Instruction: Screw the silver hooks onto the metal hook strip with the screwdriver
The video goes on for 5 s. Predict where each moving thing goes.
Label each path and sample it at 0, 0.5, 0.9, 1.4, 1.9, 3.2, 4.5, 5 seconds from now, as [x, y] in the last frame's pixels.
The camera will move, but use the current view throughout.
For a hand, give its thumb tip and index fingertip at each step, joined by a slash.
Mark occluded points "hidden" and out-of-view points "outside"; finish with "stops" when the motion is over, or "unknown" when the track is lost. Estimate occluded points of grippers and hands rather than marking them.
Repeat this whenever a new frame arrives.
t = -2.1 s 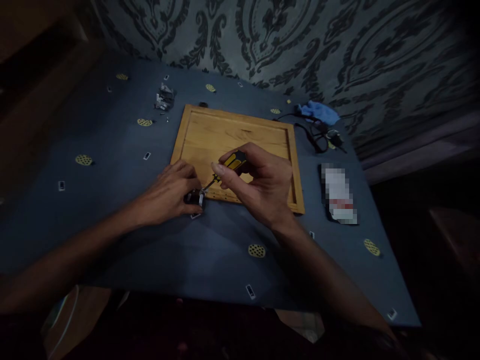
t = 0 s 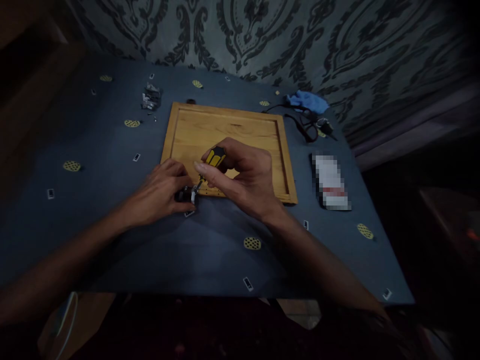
yellow and black screwdriver: [209, 167] [212, 164] [210, 166] [210, 167] [210, 165] [208, 169] [197, 164] [199, 165]
right hand: [188, 165]/[211, 174] [190, 163]/[211, 172] [187, 165]/[211, 173] [188, 164]/[210, 175] [190, 164]/[212, 174] [190, 170]/[200, 172] [184, 172]/[185, 161] [180, 165]/[203, 164]

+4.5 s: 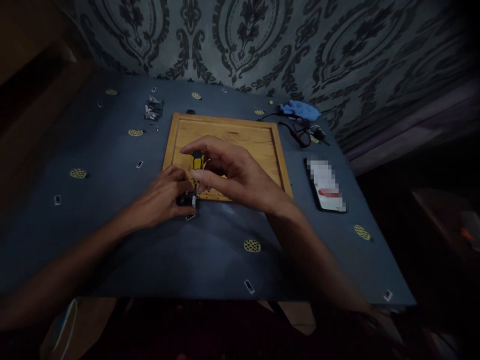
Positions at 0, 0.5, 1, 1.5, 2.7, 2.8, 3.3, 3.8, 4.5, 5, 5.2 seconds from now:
yellow and black screwdriver: [197, 169] [200, 170] [205, 166] [201, 169] [203, 170] [208, 163] [206, 166] [205, 170] [206, 171] [204, 173] [201, 174]
right hand: [186, 177]/[187, 166] [183, 171]/[203, 169] [187, 164]/[210, 167] [188, 169]/[202, 169] [188, 169]/[205, 172] [191, 161]/[210, 167] [188, 165]/[209, 169] [190, 173]/[197, 169] [193, 175]/[195, 169] [189, 173]/[200, 173] [190, 179]/[204, 181]

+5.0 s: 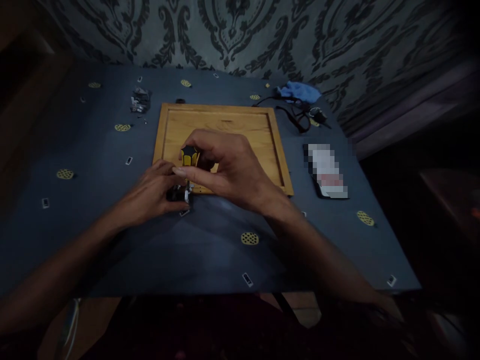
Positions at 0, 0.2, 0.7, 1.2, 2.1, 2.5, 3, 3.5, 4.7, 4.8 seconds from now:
yellow and black screwdriver: [189, 165] [187, 167] [188, 168] [192, 163] [191, 165] [189, 167] [186, 169] [178, 171] [137, 180] [153, 192]
left hand: [189, 201]/[187, 187] [189, 202]/[189, 186] [190, 202]/[187, 189] [189, 204]/[190, 187] [190, 194]/[184, 176] [197, 168]/[197, 161] [195, 168]/[190, 164] [186, 166]/[186, 161] [161, 183]/[164, 172] [170, 203]/[172, 184]
right hand: [173, 166]/[185, 166] [175, 173]/[191, 174] [173, 170]/[199, 174] [177, 167]/[199, 170] [170, 171]/[202, 174] [171, 174]/[198, 179] [175, 196]/[185, 175] [178, 208]/[185, 187] [178, 204]/[183, 187] [178, 203]/[183, 187]

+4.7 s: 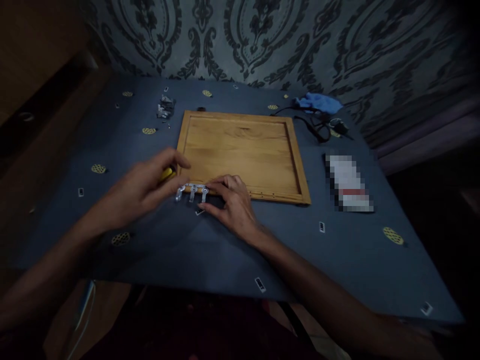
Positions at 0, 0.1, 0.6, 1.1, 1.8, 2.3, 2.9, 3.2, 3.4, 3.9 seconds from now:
yellow and black screwdriver: [167, 175] [175, 189] [178, 194] [172, 190] [200, 170] [208, 170] [219, 170] [215, 162] stops
left hand: [188, 179]/[189, 170] [191, 200]/[192, 183] [188, 201]/[192, 184] [188, 196]/[185, 176] [213, 112]/[194, 154] [232, 129]/[204, 165] [233, 133]/[223, 162] [242, 156]/[212, 161] [241, 164]/[211, 157] [239, 164]/[218, 156]

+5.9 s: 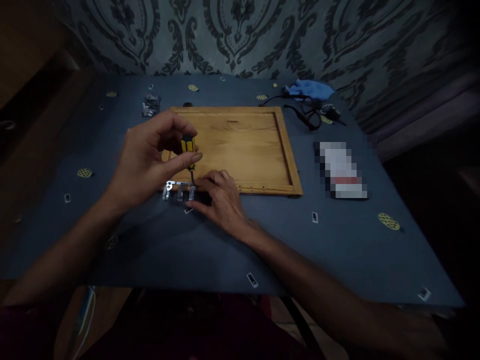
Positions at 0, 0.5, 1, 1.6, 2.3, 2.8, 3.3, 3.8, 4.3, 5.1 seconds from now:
yellow and black screwdriver: [191, 156] [186, 158] [180, 154] [182, 157] [185, 163] [186, 164] [184, 165] [184, 164] [181, 164] [171, 153]
left hand: [209, 156]/[195, 140] [203, 163]/[188, 160] [196, 161]/[190, 149] [199, 170]/[192, 151] [191, 169]/[193, 162] [195, 172]/[192, 163] [195, 172]/[196, 168] [200, 168]/[195, 168] [199, 167]/[190, 158] [188, 158]/[178, 145]

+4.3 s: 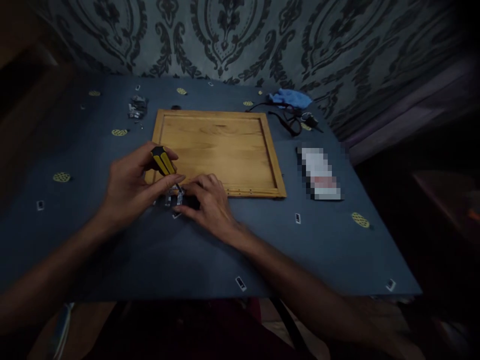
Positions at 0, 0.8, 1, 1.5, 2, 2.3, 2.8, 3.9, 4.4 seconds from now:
yellow and black screwdriver: [167, 168] [156, 157] [166, 164] stops
left hand: [186, 172]/[176, 162] [175, 162]/[165, 149] [180, 167]/[173, 159] [182, 169]/[175, 164] [175, 169]/[175, 159] [178, 172]/[174, 154] [178, 175]/[178, 150] [190, 174]/[172, 160] [180, 177]/[177, 168]

